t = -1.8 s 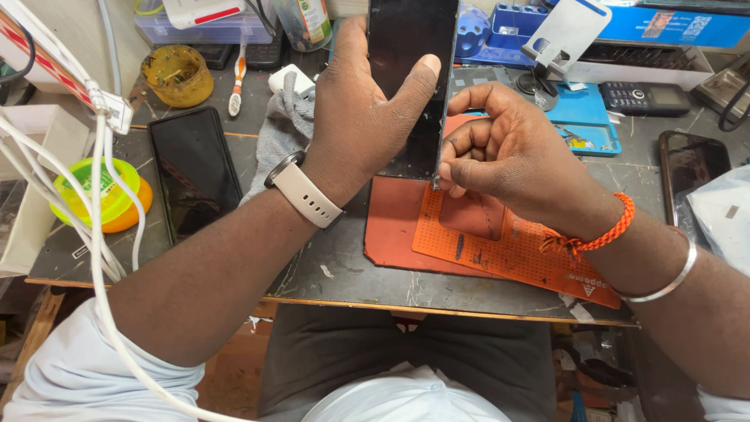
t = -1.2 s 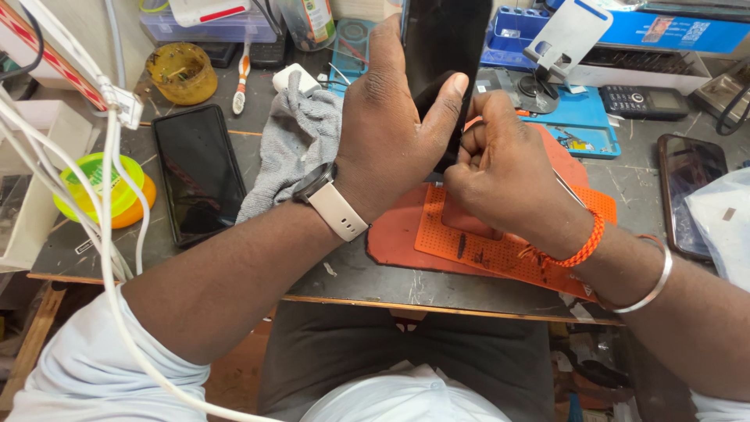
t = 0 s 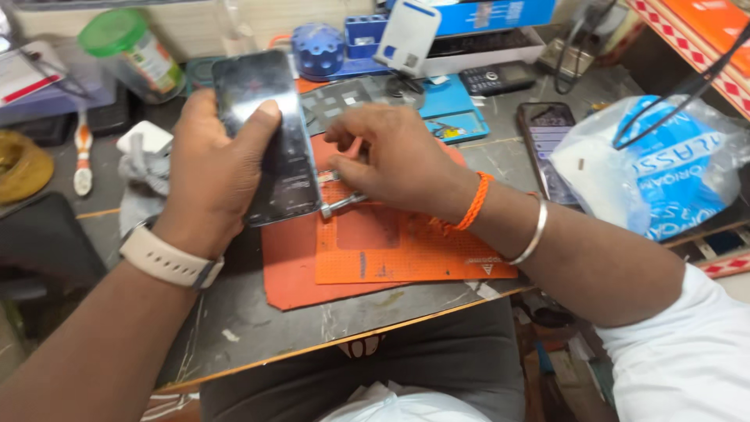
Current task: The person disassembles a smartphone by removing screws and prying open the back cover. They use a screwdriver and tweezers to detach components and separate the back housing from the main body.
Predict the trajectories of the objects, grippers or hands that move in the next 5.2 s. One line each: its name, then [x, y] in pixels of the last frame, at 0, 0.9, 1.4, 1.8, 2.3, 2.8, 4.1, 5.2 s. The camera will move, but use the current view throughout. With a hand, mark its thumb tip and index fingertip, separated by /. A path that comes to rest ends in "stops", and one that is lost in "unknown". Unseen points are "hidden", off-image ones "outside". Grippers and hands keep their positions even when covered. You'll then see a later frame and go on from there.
smartphone main body: [267, 138] [291, 147] [292, 142] [292, 144] [300, 144] [318, 137] [299, 166] [302, 170]
blue-edged phone back housing frame: [304, 131] [309, 144] [306, 138] [309, 136] [321, 131] hidden [310, 170] [318, 180]
left hand: [270, 104]/[259, 96] [279, 103]/[292, 125] [276, 105]/[292, 126] [276, 110]/[298, 127] [284, 109]/[303, 129] [309, 94]/[327, 120] [296, 114]/[323, 143] [307, 117]/[337, 152]
right hand: [334, 161]/[336, 141] [322, 197]/[321, 186] [328, 213]/[324, 204] [324, 196]/[322, 196] [323, 213]/[323, 197] [331, 199]/[325, 175] [308, 217]/[310, 219] [314, 173]/[348, 142]

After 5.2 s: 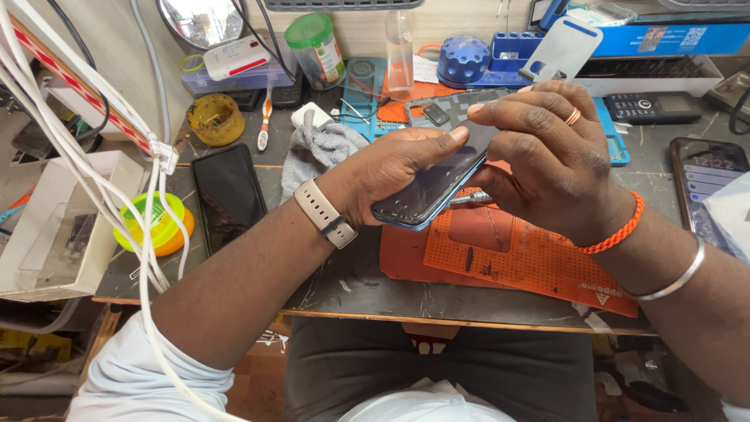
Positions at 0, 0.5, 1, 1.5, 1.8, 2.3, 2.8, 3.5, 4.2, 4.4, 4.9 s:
smartphone main body: [443, 173] [438, 182] [439, 177] [446, 173] [446, 177] [449, 176] [452, 179] [425, 180] [426, 178] [423, 177] [421, 202]
blue-edged phone back housing frame: [455, 185] [452, 192] [452, 189] [458, 186] [454, 185] [454, 180] [455, 182] [425, 180] [426, 178] [423, 177] [421, 202]
left hand: [459, 127]/[474, 164] [458, 138]/[477, 158] [463, 136]/[479, 168] [464, 132]/[471, 171] [464, 136]/[471, 173] [463, 142]/[467, 173] [457, 117]/[474, 174] [457, 129]/[483, 184] [451, 128]/[484, 169] [454, 127]/[484, 171] [463, 182]/[472, 190]
right hand: [457, 177]/[496, 155] [451, 180]/[475, 172] [459, 187]/[503, 160] [465, 170]/[512, 141] [481, 168]/[545, 141] [480, 180]/[533, 130] [471, 154]/[523, 113] [479, 165]/[513, 131] [473, 171]/[515, 151] [472, 169]/[503, 142] [473, 188]/[521, 158]

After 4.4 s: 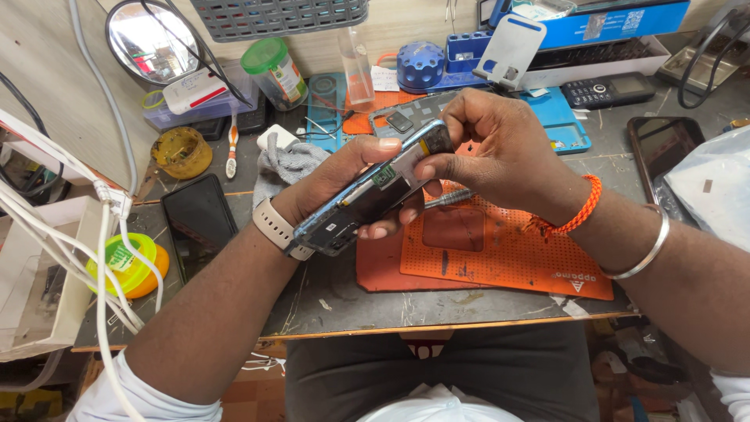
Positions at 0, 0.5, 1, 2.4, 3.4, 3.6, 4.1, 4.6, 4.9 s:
smartphone main body: [375, 188] [374, 212] [375, 211] [361, 175] [362, 166] [368, 171] [367, 173] [367, 173] [361, 168]
blue-edged phone back housing frame: [375, 188] [374, 212] [375, 215] [361, 175] [362, 166] [368, 171] [367, 173] [367, 173] [361, 168]
silver precision screwdriver: [449, 198] [449, 198] [449, 198] [449, 198] [495, 88] [485, 93] [478, 96] [459, 108] [455, 115]
left hand: [394, 137]/[433, 174] [406, 189]/[426, 193] [401, 207]/[433, 186] [352, 109]/[428, 161] [344, 99]/[416, 87] [355, 103]/[424, 98] [355, 105]/[424, 102] [358, 107]/[417, 105] [348, 102]/[411, 100]
right hand: [422, 174]/[448, 144] [423, 193]/[461, 158] [431, 189]/[460, 167] [445, 199]/[452, 152] [479, 104]/[490, 43] [468, 105]/[503, 69] [464, 105]/[499, 83] [455, 113]/[460, 101] [438, 130]/[449, 106]

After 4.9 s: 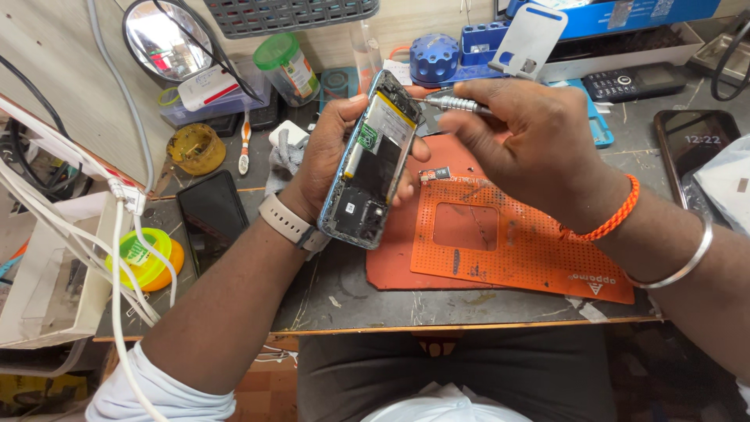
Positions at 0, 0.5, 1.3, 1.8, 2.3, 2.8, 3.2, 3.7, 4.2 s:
smartphone main body: [371, 161] [377, 176] [365, 164] [368, 162] [368, 159] [370, 155] [384, 188] [377, 191] [380, 182]
blue-edged phone back housing frame: [371, 161] [377, 176] [365, 164] [368, 162] [368, 159] [370, 155] [384, 188] [381, 195] [382, 183]
silver precision screwdriver: [466, 105] [473, 101] [460, 113] [464, 109] [447, 107] [472, 139] [480, 139] stops
left hand: [358, 94]/[422, 92] [383, 113]/[434, 129] [363, 98]/[419, 103] [366, 97]/[422, 98] [365, 93]/[424, 98] [359, 93]/[416, 124] [405, 142]/[441, 152] [399, 142]/[436, 158] [391, 124]/[436, 157]
right hand: [449, 122]/[460, 97] [455, 102]/[462, 93] [461, 127]/[452, 89] [463, 120]/[456, 93] [467, 121]/[465, 105] [480, 151]/[480, 143] [439, 169]/[461, 135] [435, 173]/[462, 158] [439, 157]/[450, 137]

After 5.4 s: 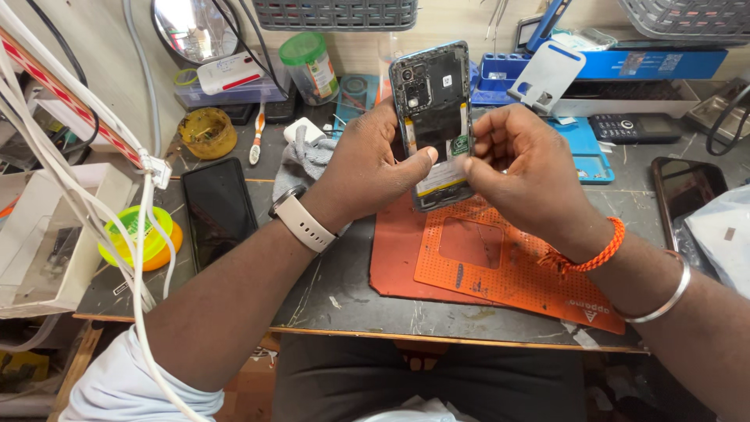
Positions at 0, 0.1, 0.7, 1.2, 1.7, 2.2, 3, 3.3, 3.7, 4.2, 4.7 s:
smartphone main body: [436, 127] [437, 138] [453, 149] [458, 154] [453, 160] [433, 162] [434, 184] [436, 180] [435, 153] [436, 158] [423, 147]
blue-edged phone back housing frame: [436, 127] [437, 138] [453, 149] [461, 154] [456, 160] [436, 162] [440, 187] [441, 183] [437, 153] [440, 157] [425, 147]
left hand: [432, 157]/[430, 122] [431, 162]/[427, 126] [440, 175]/[441, 130] [459, 179]/[463, 137] [465, 177]/[463, 174] [423, 120]/[451, 180] [440, 143]/[456, 193] [440, 140]/[465, 177] [414, 108]/[462, 146] [412, 105]/[468, 150] [382, 87]/[458, 112]
right hand: [461, 163]/[473, 141] [462, 152]/[475, 138] [476, 146]/[491, 123] [483, 144]/[497, 114] [469, 152]/[497, 98] [459, 174]/[492, 104] [466, 163]/[481, 137] [452, 159]/[481, 110] [455, 152]/[499, 88] [467, 148]/[484, 103] [457, 165]/[460, 119]

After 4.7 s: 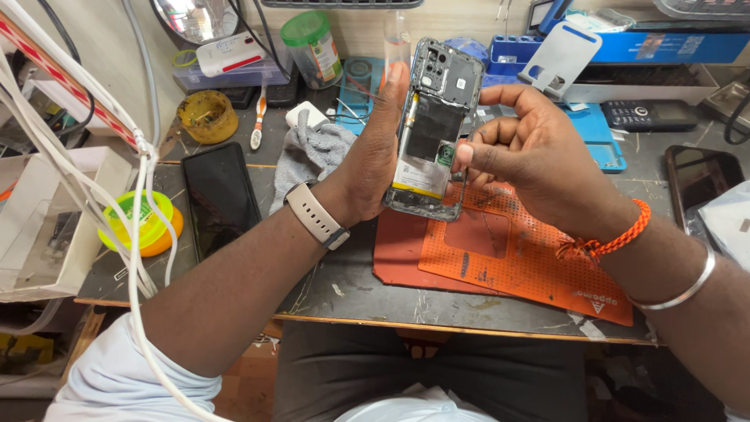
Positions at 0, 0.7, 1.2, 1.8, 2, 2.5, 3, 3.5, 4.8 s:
smartphone main body: [432, 130] [438, 162] [444, 182] [446, 185] [449, 184] [452, 188] [449, 188] [442, 143] [406, 131]
blue-edged phone back housing frame: [435, 130] [459, 135] [473, 156] [475, 155] [478, 154] [485, 162] [480, 165] [462, 135] [486, 171]
left hand: [391, 63]/[471, 92] [457, 160]/[476, 158] [445, 174]/[470, 142] [451, 179]/[464, 149] [454, 190]/[463, 169] [457, 191]/[462, 160] [459, 197]/[468, 174] [405, 83]/[473, 93] [342, 57]/[438, 83]
right hand: [468, 149]/[472, 100] [488, 150]/[462, 94] [471, 155]/[470, 141] [476, 161]/[469, 144] [479, 161]/[471, 146] [481, 162]/[475, 138] [471, 160]/[472, 143] [518, 105]/[495, 94] [486, 124]/[502, 100]

